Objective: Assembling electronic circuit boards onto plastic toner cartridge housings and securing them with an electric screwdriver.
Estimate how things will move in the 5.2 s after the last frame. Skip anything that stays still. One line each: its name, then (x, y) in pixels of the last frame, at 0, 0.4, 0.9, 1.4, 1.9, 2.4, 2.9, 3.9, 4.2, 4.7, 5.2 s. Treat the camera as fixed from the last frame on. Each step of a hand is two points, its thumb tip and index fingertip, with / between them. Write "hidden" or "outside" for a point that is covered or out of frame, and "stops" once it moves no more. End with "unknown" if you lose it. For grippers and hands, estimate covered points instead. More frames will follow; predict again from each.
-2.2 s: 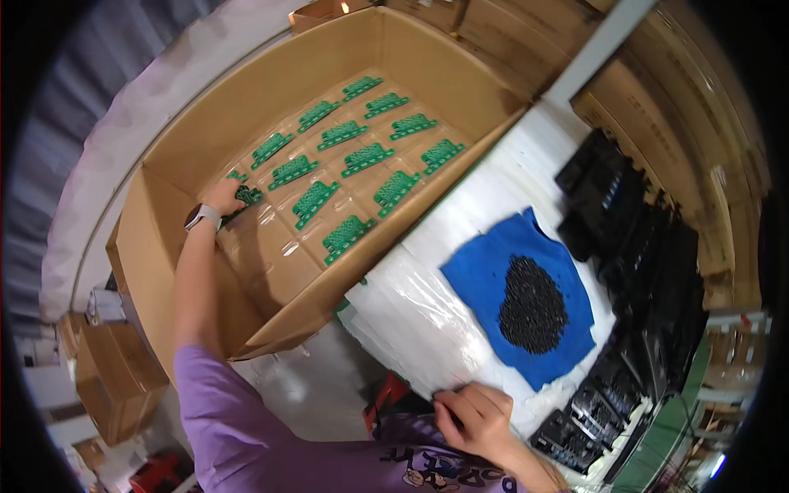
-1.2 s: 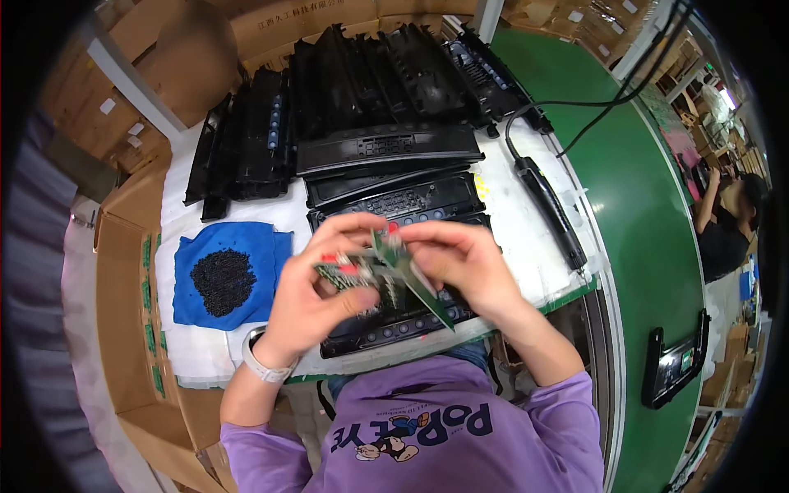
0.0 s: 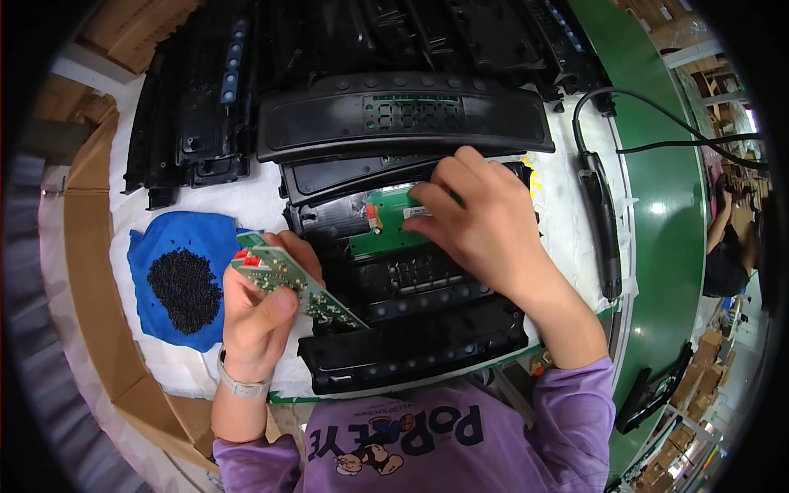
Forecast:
green circuit board: (392, 222) (411, 212) stops
green circuit board: (286, 279) (297, 278) (327, 280) (418, 291) (392, 327) (444, 276) (447, 282) (435, 281) stops
green circuit board: hidden (320, 251) (425, 300) (604, 222) (569, 213) (567, 208) (564, 203) (438, 388) (429, 366) (431, 351) (434, 342)
left hand: (288, 300)/(298, 278) (327, 282)/(317, 248) (299, 283)/(307, 246) (375, 320)/(360, 281) (344, 340)/(356, 318) (399, 275)/(422, 268) (405, 281)/(429, 271) (397, 380)/(403, 356) (386, 354)/(393, 339) (405, 348)/(418, 326) (403, 377)/(419, 360)
right hand: (432, 227)/(430, 200) (357, 285)/(307, 237) (457, 300)/(475, 176) (656, 215)/(655, 142) (633, 214)/(630, 141) (616, 208)/(626, 142) (606, 201)/(624, 145) (439, 422)/(416, 449) (491, 366)/(496, 364) (509, 310)/(511, 302) (511, 312)/(511, 306)

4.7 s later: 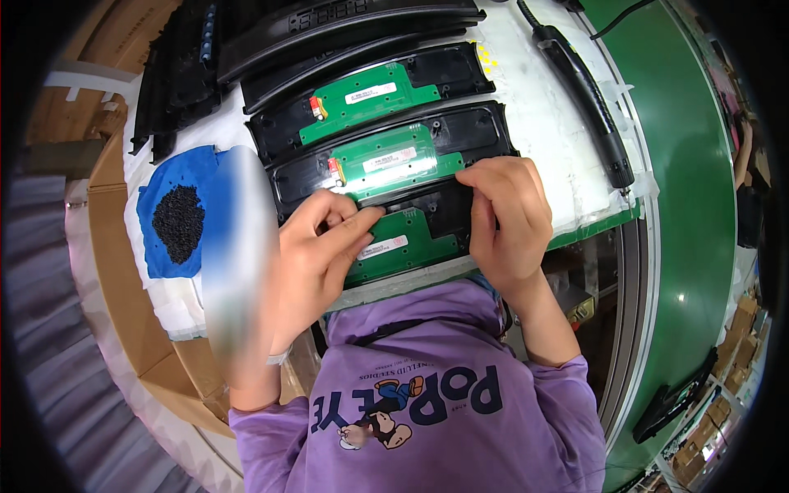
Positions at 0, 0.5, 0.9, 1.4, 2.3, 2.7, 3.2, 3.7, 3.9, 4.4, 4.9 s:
black electric screwdriver: (586, 105) (586, 105) (586, 105) (575, 80) hidden outside outside outside outside outside outside
left hand: (366, 245)/(372, 213) (367, 281)/(379, 255) (236, 222)/(230, 207) (163, 211)/(163, 209) (273, 133)/(295, 126) (285, 148)/(301, 136) (286, 152)/(294, 135) (273, 137)/(289, 131) (264, 130)/(280, 125) (259, 125)/(277, 125) (281, 143)/(294, 136)
right hand: (483, 193)/(473, 172) (483, 191)/(471, 172) (552, 159)/(551, 141) (580, 106)/(602, 77) unknown

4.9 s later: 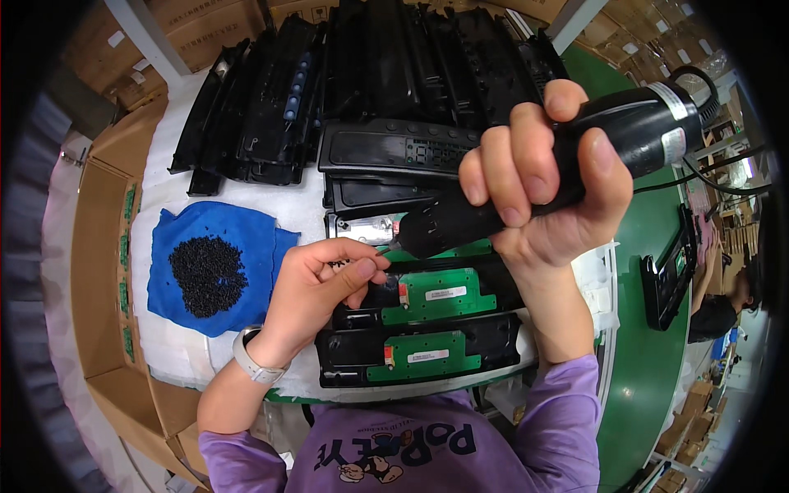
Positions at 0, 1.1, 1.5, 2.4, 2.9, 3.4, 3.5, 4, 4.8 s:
black electric screwdriver: (561, 166) (501, 219) (475, 241) (580, 206) (567, 221) (540, 182) (535, 170) (508, 185) (575, 229)
left hand: (370, 263)/(379, 258) (318, 225)/(339, 216) (312, 210)/(331, 211) (354, 254)/(357, 252) (368, 265)/(370, 272) (325, 221)/(347, 217) (326, 221)/(345, 218) (328, 225)/(344, 238) (380, 270)/(376, 273)
right hand: (595, 133)/(558, 87) (365, 279)/(401, 201) (370, 274)/(373, 239) (628, 193)/(590, 127) (601, 193)/(566, 133) (455, 210)/(461, 168) (440, 210)/(451, 170) (410, 232)/(431, 201) (625, 205)/(579, 149)

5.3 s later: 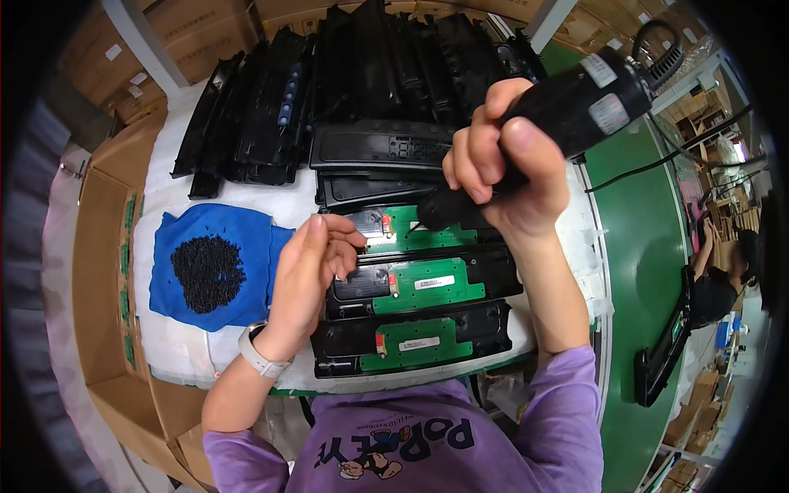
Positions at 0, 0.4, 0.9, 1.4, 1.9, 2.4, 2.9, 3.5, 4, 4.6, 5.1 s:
black electric screwdriver: (542, 129) (517, 123) (489, 125) (547, 165) (533, 179) (512, 196) (484, 228) (556, 189) (547, 193) (563, 178) (566, 177)
left hand: (337, 229)/(352, 231) (327, 222)/(345, 225) (346, 230)/(352, 233) (363, 246)/(370, 253) (369, 254)/(381, 268) (322, 220)/(340, 217) (331, 220)/(348, 220) (361, 241)/(368, 252) (370, 257)/(376, 266) (344, 234)/(371, 250) (332, 233)/(339, 227)
right hand: (517, 121)/(487, 107) (445, 146)/(451, 126) (416, 160)/(431, 145) (586, 153)/(525, 112) (565, 155)/(516, 125) (413, 245)/(423, 203) (394, 268)/(405, 244) (579, 188)/(544, 141) (574, 176)/(536, 136) (584, 163)/(543, 132) (517, 185)/(518, 162)

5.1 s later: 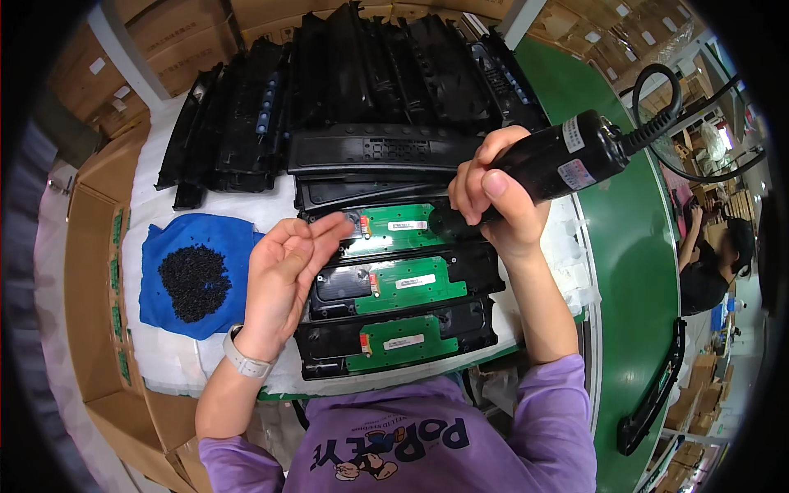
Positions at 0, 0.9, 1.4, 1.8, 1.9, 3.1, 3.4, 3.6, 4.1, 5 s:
black electric screwdriver: (536, 166) (551, 189) (538, 214) (532, 217) (531, 213) (519, 226) (581, 223) (585, 222) (570, 225) (542, 209)
left hand: (312, 236)/(318, 230) (357, 262)/(356, 263) (373, 286)/(372, 284) (371, 284)/(373, 280) (379, 287)/(377, 273) (214, 241)/(220, 247) (338, 232)/(350, 241) (385, 249)/(393, 256) (392, 275)/(391, 268) (397, 287)/(391, 274)
right hand: (487, 178)/(488, 156) (554, 181)/(523, 148) (583, 193)/(543, 166) (580, 196)/(542, 166) (576, 187)/(537, 159) (435, 249)/(451, 225) (620, 233)/(580, 153) (643, 214)/(608, 148) (630, 214)/(594, 160) (587, 166)/(564, 151)

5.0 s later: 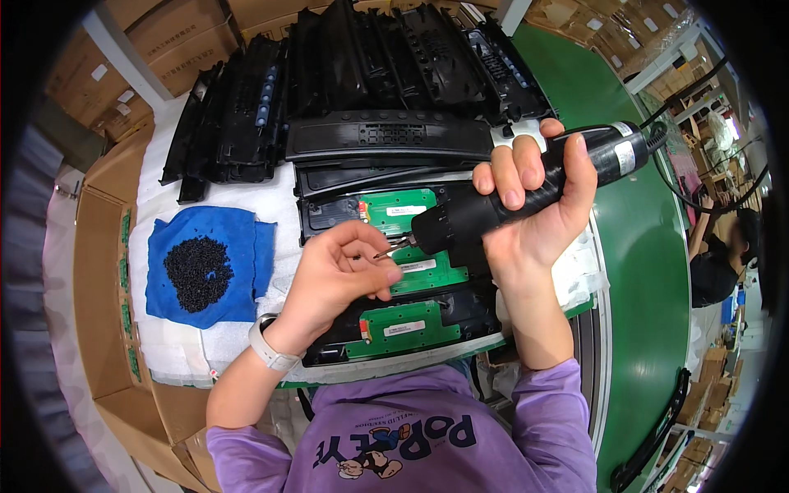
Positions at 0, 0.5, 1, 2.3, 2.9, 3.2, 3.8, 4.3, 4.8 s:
black electric screwdriver: (536, 185) (514, 110) (491, 101) (525, 169) (571, 156) (560, 156) (548, 162) (561, 205) (546, 205)
left hand: (394, 271)/(388, 259) (330, 219)/(342, 217) (329, 213)/(336, 206) (387, 278)/(390, 268) (308, 207)/(323, 198) (298, 200)/(315, 203) (315, 221)/(316, 212) (375, 253)/(385, 249) (383, 273)/(386, 259)
right hand: (581, 139)/(555, 124) (456, 111)/(460, 98) (423, 125)/(437, 121) (535, 131)/(504, 120) (515, 168)/(515, 144) (493, 168)/(503, 145) (473, 180)/(491, 160) (602, 188)/(573, 146) (584, 186)/(547, 154)

